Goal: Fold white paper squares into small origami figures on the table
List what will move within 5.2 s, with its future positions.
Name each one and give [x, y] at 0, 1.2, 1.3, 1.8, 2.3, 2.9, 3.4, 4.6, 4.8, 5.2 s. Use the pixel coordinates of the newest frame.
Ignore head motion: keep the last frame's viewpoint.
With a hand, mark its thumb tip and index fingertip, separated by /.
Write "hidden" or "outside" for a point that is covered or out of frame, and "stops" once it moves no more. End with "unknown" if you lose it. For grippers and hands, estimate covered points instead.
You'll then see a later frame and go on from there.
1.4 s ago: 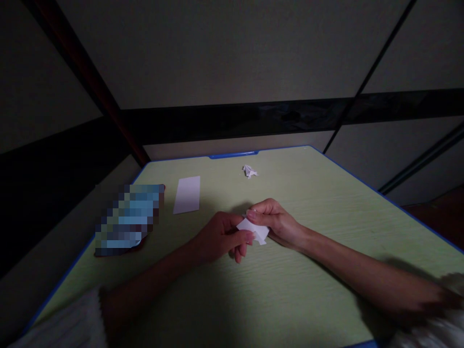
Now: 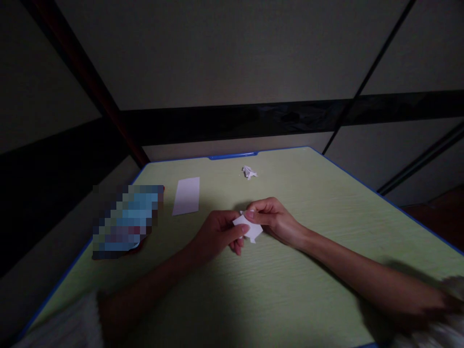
white folded origami paper: [249, 228] [246, 216] [246, 216] [241, 216] [242, 217] [242, 215] [242, 217] [247, 216] stops
left hand: [252, 228]/[245, 239] [246, 216]/[242, 221] [248, 219]/[241, 220] [240, 213]/[237, 208] [238, 212]/[241, 210] [237, 212]/[240, 208] [238, 214]/[240, 209] [239, 219]/[242, 214] stops
right hand: [245, 214]/[251, 226] [243, 209]/[249, 218] [243, 208]/[250, 218] [245, 208]/[252, 223] [246, 208]/[246, 217] [250, 204]/[248, 211] [247, 206]/[247, 217] [248, 206]/[247, 213] [247, 207]/[250, 218] [246, 207]/[249, 217]

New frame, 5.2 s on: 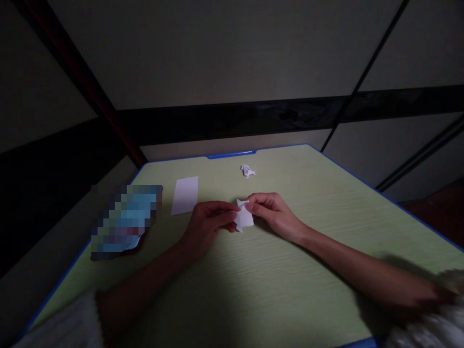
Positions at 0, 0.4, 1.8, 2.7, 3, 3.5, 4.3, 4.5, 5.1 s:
white folded origami paper: [244, 216] [244, 215] [245, 214] [246, 217] [246, 217] [247, 217] [246, 215] [246, 216] [247, 224]
left hand: [239, 216]/[238, 210] [238, 216]/[238, 209] [239, 216]/[239, 202] [244, 216]/[242, 229] [244, 215]/[242, 231] [244, 215]/[242, 230] [243, 212]/[240, 228] [242, 213]/[240, 228] [243, 217]/[242, 234]
right hand: [244, 205]/[247, 215] [246, 204]/[248, 215] [245, 201]/[249, 214] [244, 204]/[249, 217] [244, 203]/[252, 217] [237, 217]/[244, 215] [247, 199]/[251, 212] [245, 204]/[251, 213] [244, 209]/[249, 218]

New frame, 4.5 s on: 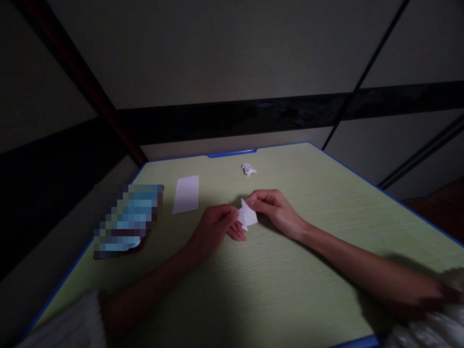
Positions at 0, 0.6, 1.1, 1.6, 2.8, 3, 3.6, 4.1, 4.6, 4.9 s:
white folded origami paper: [247, 215] [248, 223] [248, 219] [250, 217] [248, 222] [248, 222] [243, 205] [243, 208] [240, 212] [239, 214]
left hand: [243, 212]/[242, 227] [245, 216]/[244, 233] [246, 215]/[241, 233] [247, 216]/[245, 230] [245, 215]/[242, 233] [245, 217]/[242, 234] [244, 211]/[239, 223] [241, 209]/[237, 204] [240, 210]/[238, 205] [240, 211]/[237, 209]
right hand: [246, 202]/[252, 212] [245, 208]/[250, 217] [245, 204]/[251, 215] [245, 207]/[250, 215] [242, 212]/[249, 222] [242, 212]/[249, 223] [240, 226]/[246, 206] [244, 214]/[249, 208] [242, 217]/[247, 209] [242, 214]/[245, 210]

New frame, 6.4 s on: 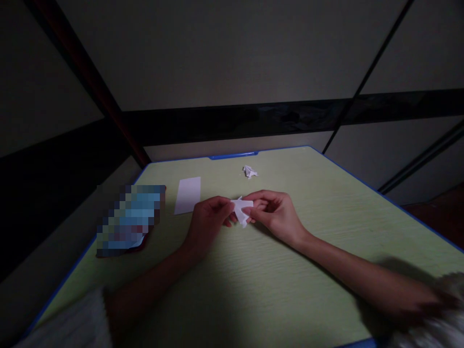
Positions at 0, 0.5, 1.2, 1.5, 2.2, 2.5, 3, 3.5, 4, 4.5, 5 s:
white folded origami paper: [241, 210] [240, 212] [239, 213] [240, 213] [239, 215] [240, 215] [237, 215] [238, 215] [236, 218] [240, 222] [239, 217]
left hand: [236, 205]/[236, 210] [233, 203]/[236, 210] [234, 204]/[238, 215] [234, 202]/[238, 216] [235, 203]/[237, 217] [236, 202]/[238, 216] [234, 203]/[233, 217] [237, 205]/[237, 216] [242, 211]/[238, 220] [243, 215]/[238, 223] [244, 211]/[240, 219]
right hand: [241, 213]/[242, 204] [245, 211]/[244, 216] [246, 213]/[246, 221] [246, 213]/[244, 220] [243, 215]/[241, 221] [245, 215]/[243, 222] [242, 215]/[240, 211] [246, 218]/[241, 220] [247, 219]/[242, 228] [241, 218]/[245, 225] [242, 213]/[248, 223]

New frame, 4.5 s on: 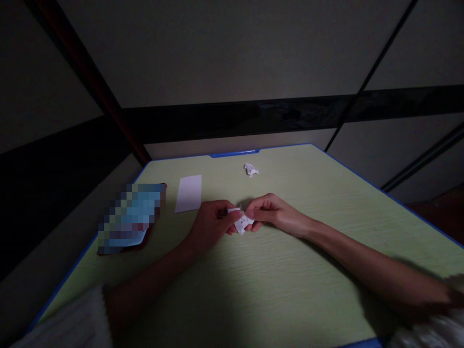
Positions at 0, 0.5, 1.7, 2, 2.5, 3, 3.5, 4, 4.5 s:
white folded origami paper: [241, 220] [241, 215] [245, 224] [244, 223] [245, 224] [245, 231] stops
left hand: [245, 213]/[239, 222] [245, 210]/[242, 217] [249, 226]/[245, 229] [248, 225]/[244, 229] [249, 227]/[246, 230] [250, 235]/[246, 238] [250, 238]/[244, 241] [251, 233]/[248, 239] [251, 230]/[248, 235]
right hand: [243, 217]/[246, 223] [244, 211]/[250, 221] [239, 219]/[251, 215] [239, 220]/[249, 220] [241, 219]/[250, 222] [241, 224]/[251, 231] [244, 228]/[251, 233] [238, 223]/[249, 231] [239, 220]/[249, 225]

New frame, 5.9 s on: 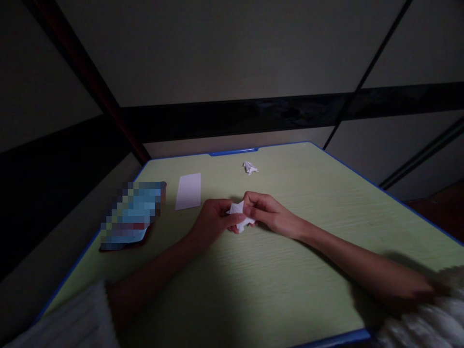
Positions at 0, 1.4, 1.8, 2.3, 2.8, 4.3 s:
white folded origami paper: [241, 217] [238, 207] [240, 206] [239, 205] [242, 202] [243, 200]
left hand: [247, 216]/[244, 218] [242, 203]/[238, 212] [241, 203]/[239, 212] [244, 207]/[241, 211] [242, 208]/[240, 214] [240, 209]/[239, 207]
right hand: [243, 212]/[249, 215] [240, 214]/[248, 205] [238, 213]/[249, 217] [241, 210]/[247, 216] [244, 209]/[249, 215] [243, 209]/[246, 222]

